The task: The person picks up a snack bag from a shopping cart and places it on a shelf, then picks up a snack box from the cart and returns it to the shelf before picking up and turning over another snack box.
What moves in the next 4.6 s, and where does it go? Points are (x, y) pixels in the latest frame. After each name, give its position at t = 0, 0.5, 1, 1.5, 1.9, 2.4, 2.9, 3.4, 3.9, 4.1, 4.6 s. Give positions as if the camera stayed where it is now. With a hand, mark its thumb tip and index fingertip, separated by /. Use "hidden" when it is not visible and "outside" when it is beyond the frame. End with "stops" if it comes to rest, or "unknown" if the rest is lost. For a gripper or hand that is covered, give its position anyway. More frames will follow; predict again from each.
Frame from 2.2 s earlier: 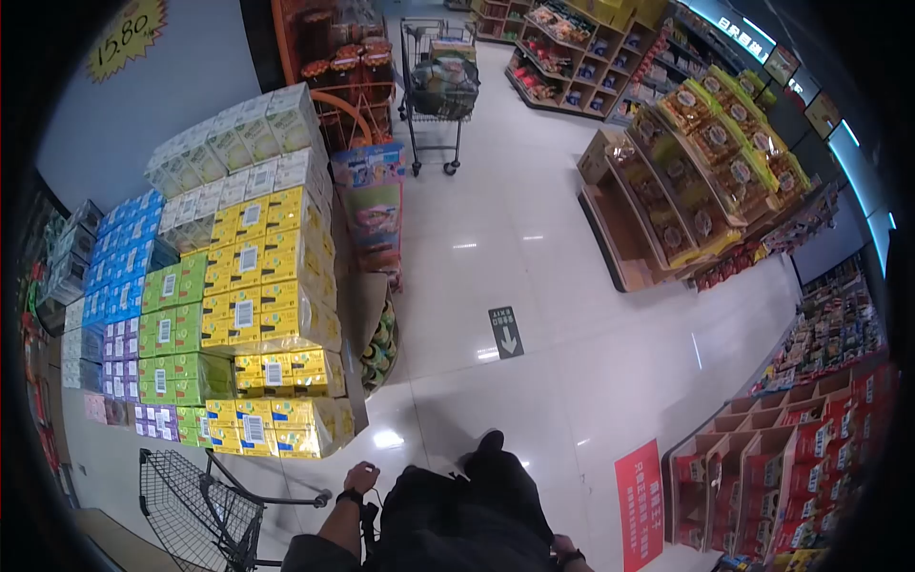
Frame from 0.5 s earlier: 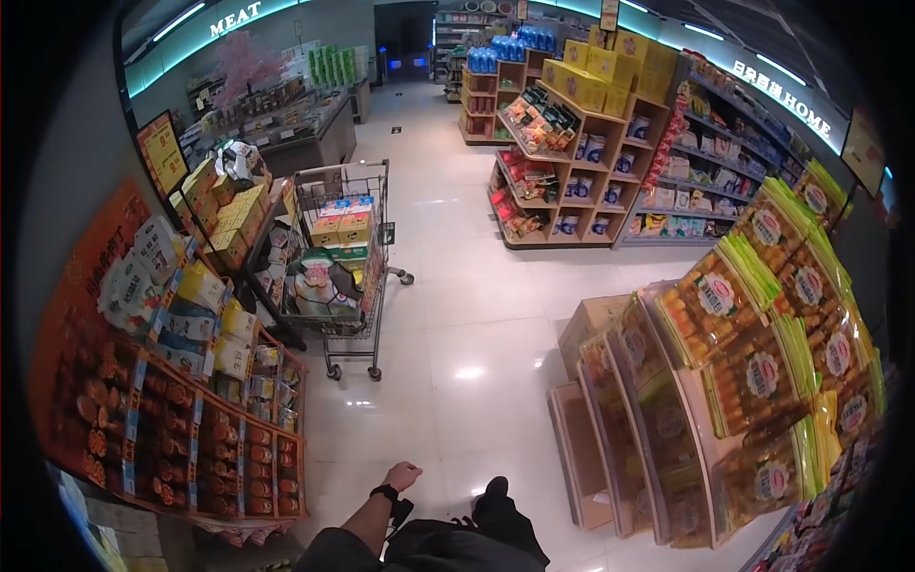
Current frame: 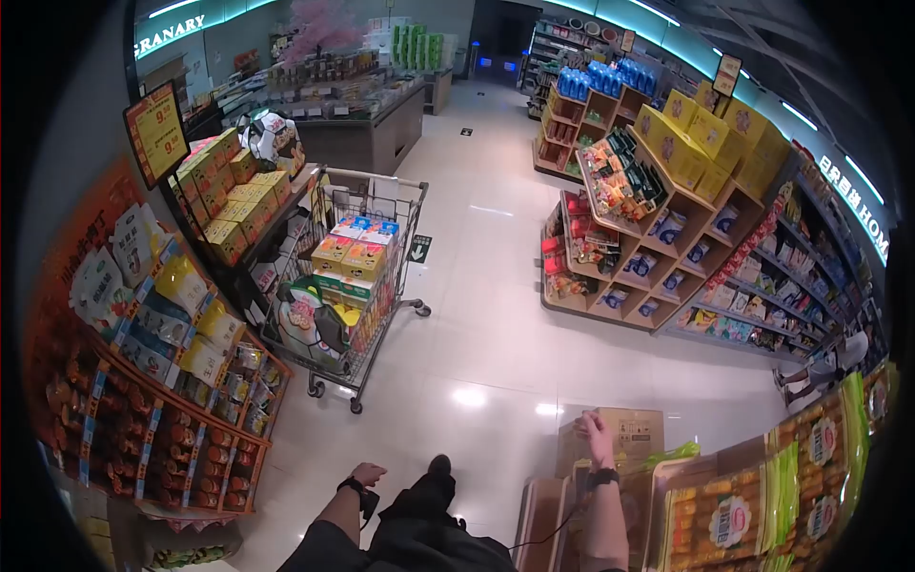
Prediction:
metal shopping cart: (350, 279) (350, 279) (350, 279) (348, 282) (347, 275) (352, 255) (357, 253) (365, 227) (385, 216) (391, 219) (414, 229)
left hand: (386, 471)/(382, 473) (429, 339)/(424, 343) (456, 237)/(441, 236) (415, 173)/(391, 172) (412, 174)/(390, 168) (409, 164)/(394, 160) (369, 164)/(355, 158) (381, 162)/(370, 160) (415, 158)/(411, 157) (428, 162)/(425, 160) (466, 169)/(474, 173)
right hand: (586, 416)/(582, 415) (575, 398)/(573, 401) (588, 226)/(588, 230) (557, 240)/(557, 245) (527, 216)/(524, 219) (440, 129)/(439, 133) (472, 163)/(473, 168) (409, 129)/(410, 133) (407, 141)/(409, 145) (386, 142)/(387, 146) (367, 149)/(368, 153)

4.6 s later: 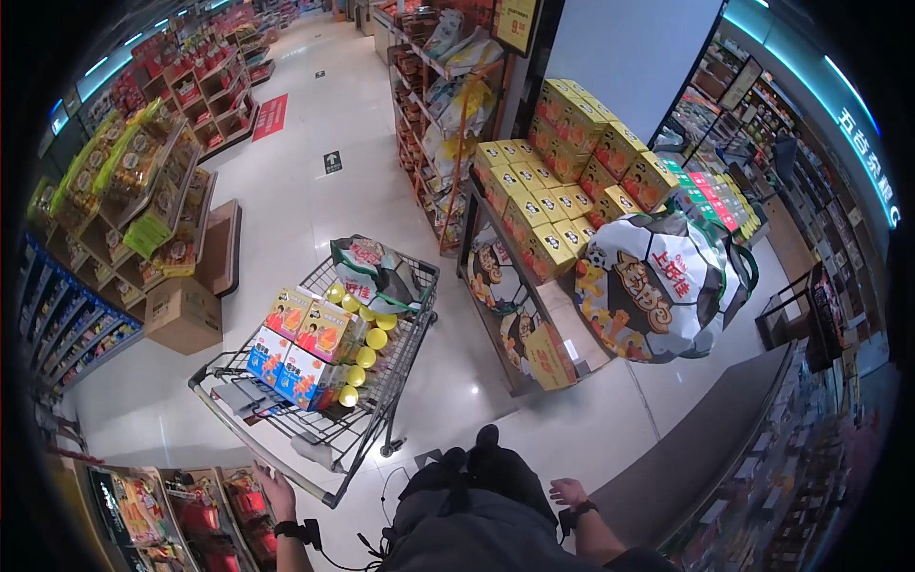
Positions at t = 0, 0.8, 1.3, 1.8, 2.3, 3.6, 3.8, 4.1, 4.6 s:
metal shopping cart: (326, 365) (324, 385) (310, 386) (302, 370) (347, 327) stops
soccer-ball-shaped Oishi snack bag: (375, 273) (375, 273) (375, 273) (375, 273) (375, 273) (338, 243) (322, 240) (289, 195) (355, 241)
left hand: (274, 472)/(255, 458) (275, 513)/(259, 505) (269, 514)/(257, 507) (282, 474)/(259, 470) (358, 359)/(340, 361) (387, 379)/(370, 383) (389, 349)/(360, 347) (362, 320)/(321, 295) (329, 314)/(330, 304)
right hand: (551, 481)/(552, 483) (555, 419)/(556, 423) (498, 364)/(500, 369) (458, 341)/(462, 345) (442, 307)/(444, 312) (351, 270)/(358, 272) (352, 257)/(359, 260) (355, 192)/(351, 203) (501, 283)/(507, 291)

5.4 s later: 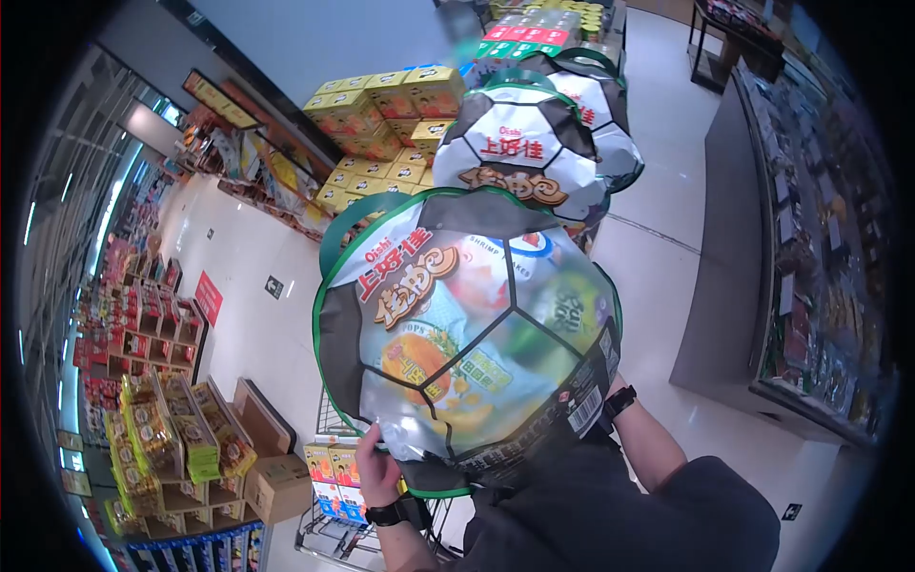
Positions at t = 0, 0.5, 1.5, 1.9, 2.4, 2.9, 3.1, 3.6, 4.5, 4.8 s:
soccer-ball-shaped Oishi snack bag: (469, 337) (527, 302) (487, 282) (428, 306) (445, 334) (476, 339) (490, 325) (485, 320) (487, 293) (475, 319)
left hand: (367, 429)/(378, 414) (417, 391)/(420, 369) (396, 411)/(351, 354) (395, 384)/(400, 359) unknown

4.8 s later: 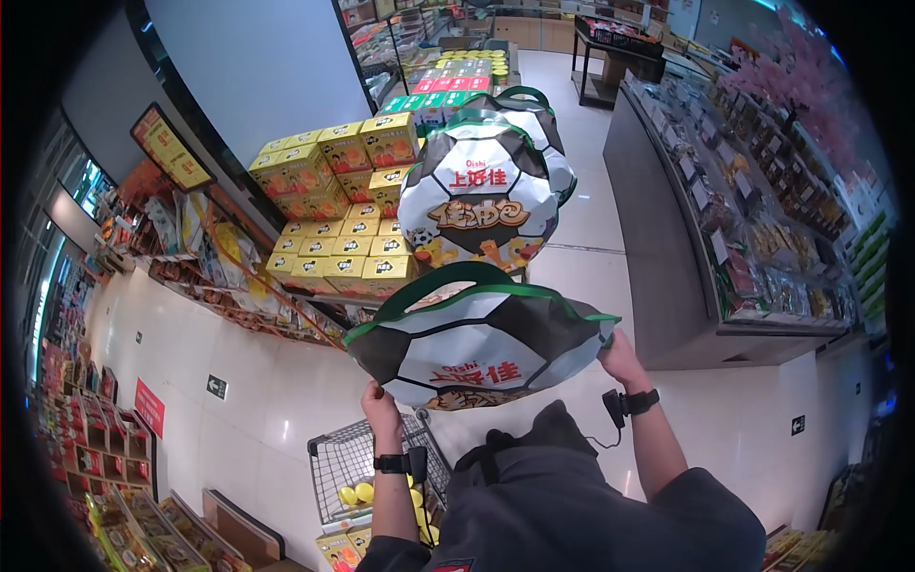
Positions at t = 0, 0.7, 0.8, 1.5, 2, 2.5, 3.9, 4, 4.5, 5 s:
soccer-ball-shaped Oishi snack bag: (479, 343) (474, 313) (480, 316) (496, 372) (508, 389) (548, 340) (486, 202) (490, 201) (482, 210) (478, 210)
left hand: (392, 385)/(388, 374) (389, 385)/(385, 380) (392, 385)/(387, 379) (370, 381)/(378, 365) (374, 382)/(388, 381) (437, 379)/(418, 334) (421, 277)/(437, 287) (425, 275)/(442, 284) (424, 280)/(443, 289) (419, 287)/(417, 291)
right hand: (587, 347)/(581, 332) (582, 338)/(575, 334) (583, 340)/(576, 337) (601, 320)/(585, 319) (613, 345)/(602, 343) (629, 368)/(625, 361) (562, 251)/(560, 244) (563, 248)/(560, 242) (552, 247)/(538, 253) (558, 261)/(549, 265)

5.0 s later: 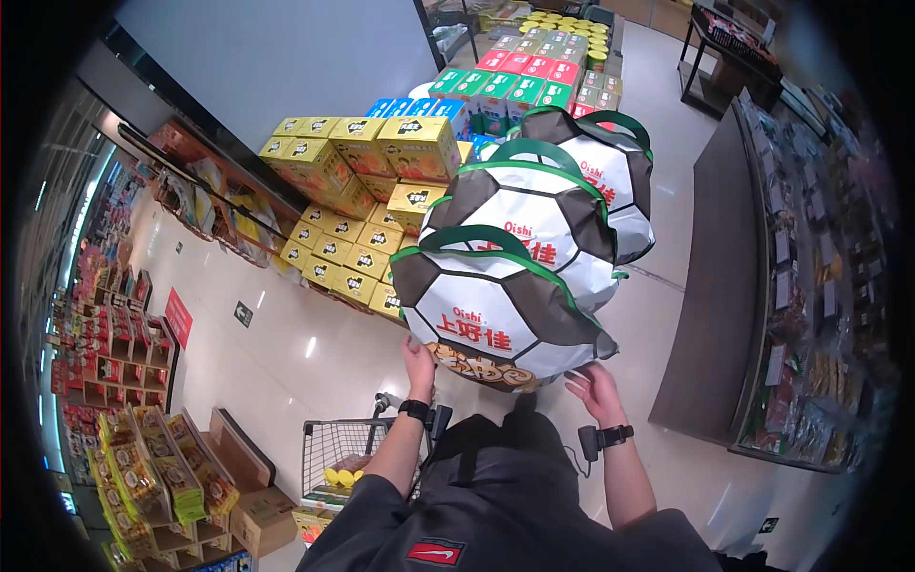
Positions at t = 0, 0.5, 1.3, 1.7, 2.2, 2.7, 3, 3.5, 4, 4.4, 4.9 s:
metal shopping cart: (340, 469) (340, 469) (356, 509) (358, 514) (350, 494) (339, 498) stops
soccer-ball-shaped Oishi snack bag: (496, 310) (475, 315) (352, 371) stops
gold and pink snack box: hidden hidden (274, 518) (274, 518) (274, 518) (274, 518) (287, 507) (289, 519) (265, 516) (238, 474) (209, 383)
left hand: (424, 339)/(425, 335) (428, 345)/(423, 323) (396, 482)/(394, 472) (395, 471)/(395, 464) (375, 445)/(371, 435) (325, 507)/(314, 512) (350, 511)/(320, 519) (344, 514)/(320, 521) (313, 528)/(323, 519) (290, 486)/(299, 482) (271, 413)/(276, 401)
right hand: (588, 362)/(576, 359) (544, 380)/(534, 377) (431, 407)/(429, 424) (385, 407)/(392, 417) (352, 437)/(359, 434) (344, 459)/(351, 456) (330, 487)/(337, 474) (330, 492)/(342, 477) (310, 482)/(324, 482) (291, 441)/(296, 436) (282, 388)/(285, 364)

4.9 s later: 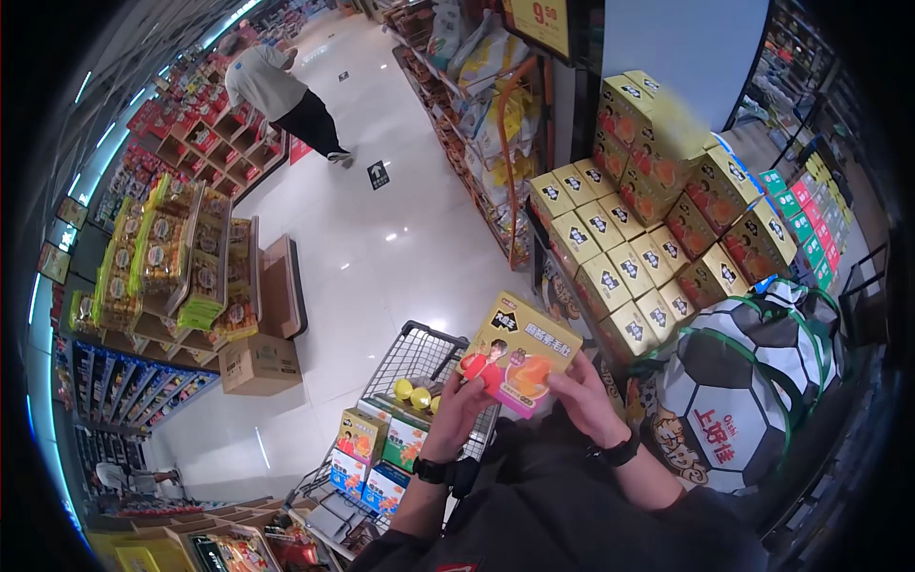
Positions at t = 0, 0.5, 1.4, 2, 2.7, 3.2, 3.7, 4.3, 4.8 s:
gold and pink snack box: (518, 355) (672, 342) (677, 300) (703, 335) (680, 260) (652, 227) (641, 214) (635, 218) (645, 222)
left hand: (479, 378)/(479, 358) (558, 364)/(569, 353) (580, 327)/(591, 322) (600, 331)/(608, 320) (613, 293)/(613, 255) (607, 264)/(620, 267) (590, 246)/(601, 229) (586, 254)/(595, 239) (589, 273)/(597, 238)
right hand: (547, 379)/(548, 343) (633, 377)/(629, 344) (659, 354)/(650, 331) (668, 367)/(657, 341) (648, 322)/(644, 306) (634, 309)/(631, 289) (631, 312)/(635, 298) (623, 311)/(630, 290) (631, 314)/(638, 300)

